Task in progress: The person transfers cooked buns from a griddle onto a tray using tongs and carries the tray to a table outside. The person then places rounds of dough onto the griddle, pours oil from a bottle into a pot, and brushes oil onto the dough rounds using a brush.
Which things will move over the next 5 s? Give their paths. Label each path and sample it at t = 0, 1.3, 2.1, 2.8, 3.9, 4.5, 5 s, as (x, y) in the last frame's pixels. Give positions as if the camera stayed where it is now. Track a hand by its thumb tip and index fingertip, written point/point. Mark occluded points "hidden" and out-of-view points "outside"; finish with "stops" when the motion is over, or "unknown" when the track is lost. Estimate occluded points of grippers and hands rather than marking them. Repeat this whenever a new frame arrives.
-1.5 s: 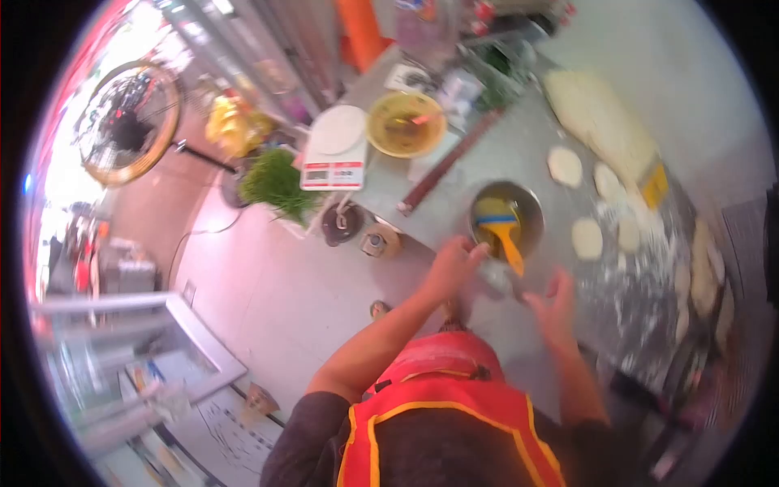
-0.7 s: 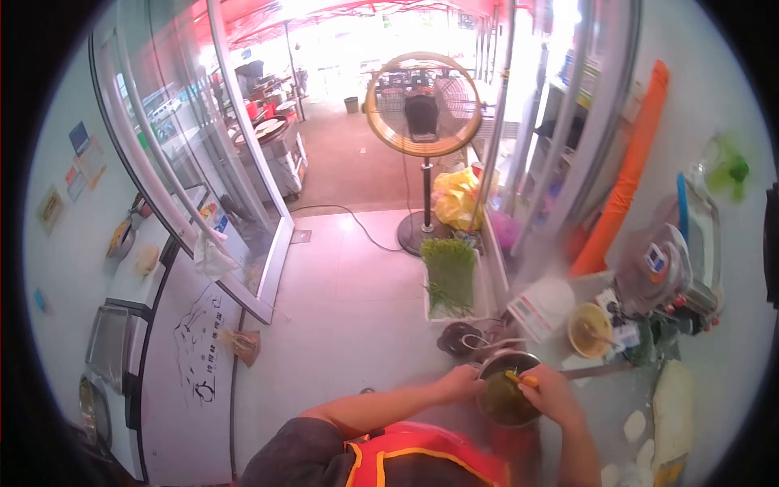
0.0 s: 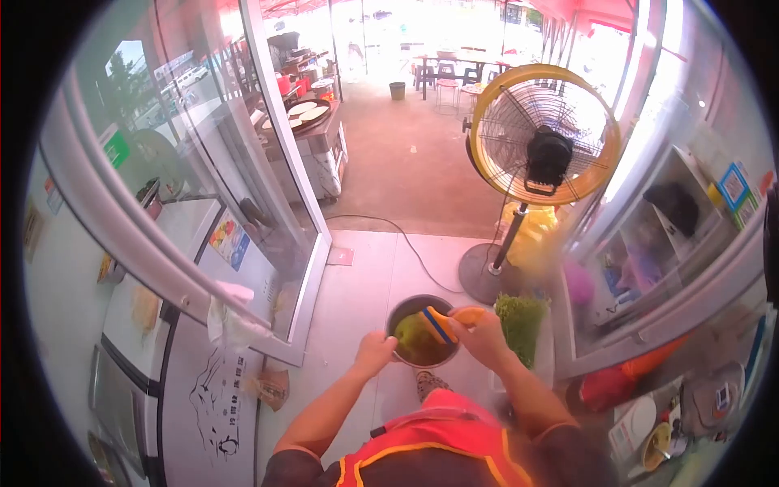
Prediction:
steel oil pot: (424, 331) (350, 98) (307, 98) (309, 109) (313, 104) stops
orange and blue pastry brush: (448, 323) (360, 91) (319, 85) (300, 103) (312, 100) (312, 105) (320, 103)
left hand: (393, 339)/(391, 348) (338, 102)/(339, 105) (305, 100)/(307, 101) (315, 103)/(317, 103) (319, 99)/(320, 100) stops
right hand: (452, 322)/(453, 317) (362, 80)/(362, 83) (323, 76)/(322, 79) (299, 97)/(299, 99) (314, 95)/(310, 95) (310, 100)/(310, 102) (320, 97)/(318, 98)

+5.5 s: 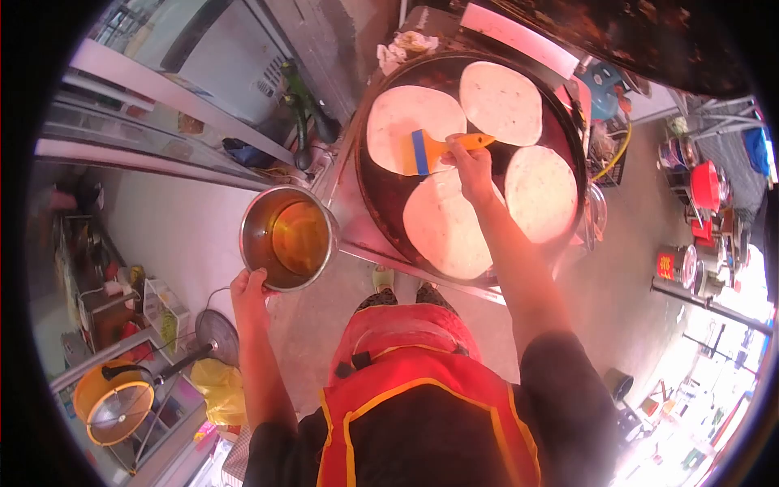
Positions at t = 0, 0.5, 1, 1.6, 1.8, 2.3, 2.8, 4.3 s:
steel oil pot: (288, 239) (283, 249) (284, 250) (289, 244) (307, 221) (396, 154) (387, 159) (416, 203)
orange and blue pastry brush: (435, 150) (380, 148) (434, 70) (492, 114) (497, 87) (435, 128) (528, 108) (584, 172)
left hand: (260, 270)/(268, 270) (260, 282)/(269, 281) (261, 285)/(270, 283) (265, 277)/(275, 276) (276, 252)/(286, 253) (351, 174)/(358, 175) (346, 183)/(352, 186) (374, 225)/(379, 229)
right hand: (459, 141)/(455, 141) (386, 144)/(379, 135) (434, 77)/(430, 72) (501, 104)/(499, 108) (527, 81)/(519, 79) (441, 114)/(442, 113) (550, 101)/(545, 102) (611, 171)/(603, 168)

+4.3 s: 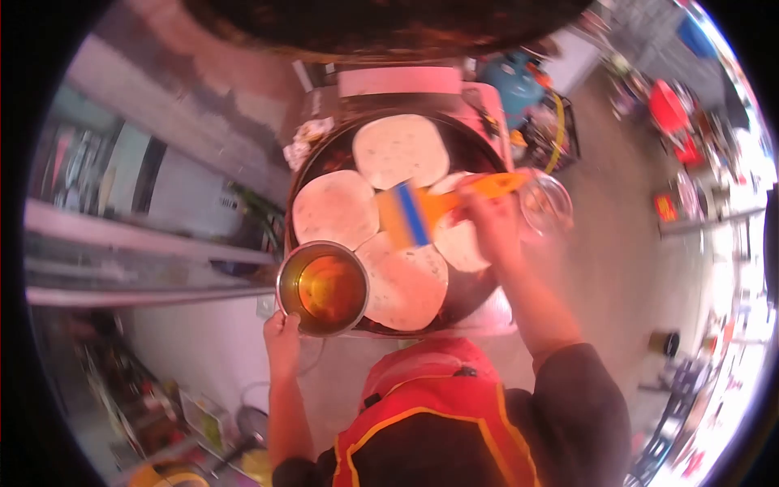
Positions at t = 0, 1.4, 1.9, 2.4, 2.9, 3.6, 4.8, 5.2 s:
steel oil pot: (323, 287) (369, 335) (327, 353) (317, 398) (341, 429) (338, 433) (337, 426) (331, 429)
orange and blue pastry brush: (436, 205) (345, 304) (329, 328) (315, 375) (331, 410) (330, 415) (331, 407) (323, 410)
metal slotted tongs: (550, 202) (547, 198) (510, 287) (481, 295) (433, 279) (487, 297) (493, 265) (397, 218)
large flat dough round: (400, 280) (400, 280) (400, 280) (395, 282) (391, 258) (396, 280) stops
left hand: (294, 316)/(300, 317) (365, 377)/(368, 381) (323, 389)/(327, 386) (320, 431)/(324, 428) (349, 460)/(355, 460) (347, 462)/(354, 463) (345, 455)/(350, 455) (340, 459)/(346, 458)
right hand: (467, 186)/(459, 187) (554, 225)/(561, 216) (555, 311)/(554, 314) (509, 310)/(511, 315) (472, 306)/(464, 297) (535, 320)/(526, 305) (533, 279)/(542, 286) (418, 219)/(421, 229)

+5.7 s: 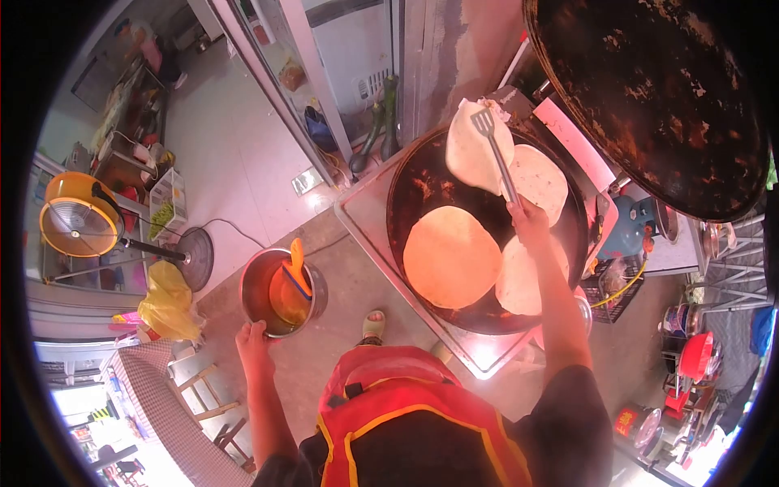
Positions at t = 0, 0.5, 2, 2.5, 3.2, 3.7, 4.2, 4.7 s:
steel oil pot: (282, 291) (286, 299) (303, 298) (296, 289) (301, 286) (313, 290) (317, 297) (324, 253)
orange and blue pastry brush: (297, 273) (300, 279) (317, 279) (312, 269) (316, 267) (327, 271) (333, 276) (350, 240)
metal slotted tongs: (502, 164) (491, 215) (530, 273) (548, 218) (531, 225) (581, 258) (588, 249) (516, 365)
flat dough round: (480, 146) (453, 174) (460, 168) stops
left hand: (260, 323)/(267, 325) (263, 329)/(269, 332) (277, 326)/(281, 330) (269, 316)/(273, 318) (274, 314)/(276, 317) (284, 320)/(286, 323) (289, 326)/(291, 330) (291, 273)/(292, 275)
right hand: (510, 206)/(509, 202) (511, 262)/(517, 246) (544, 290)/(533, 296) (540, 228)/(533, 232) (534, 262)/(547, 251) (591, 281)/(585, 287) (592, 272)/(589, 279) (510, 395)/(499, 397)

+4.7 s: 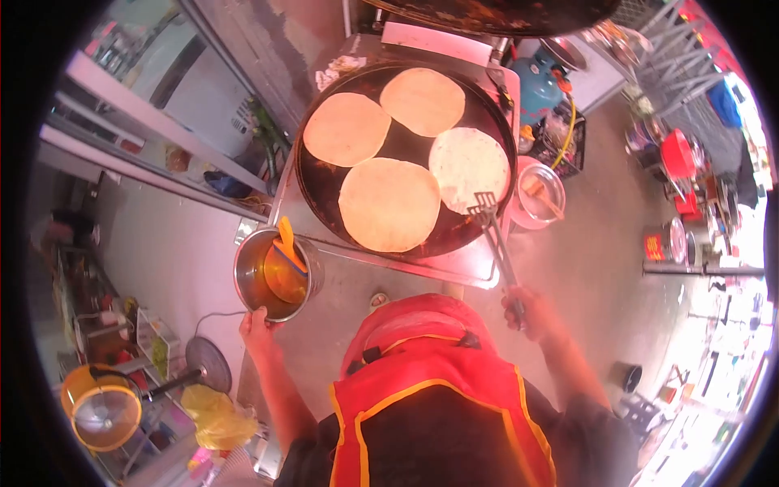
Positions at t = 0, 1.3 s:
steel oil pot: (276, 274) (287, 294)
orange and blue pastry brush: (288, 248) (295, 269)
metal slotted tongs: (500, 253) (492, 210)
left hand: (262, 309)/(265, 310) (274, 332)/(276, 331)
right hand: (515, 282)/(507, 291) (526, 243)/(528, 219)

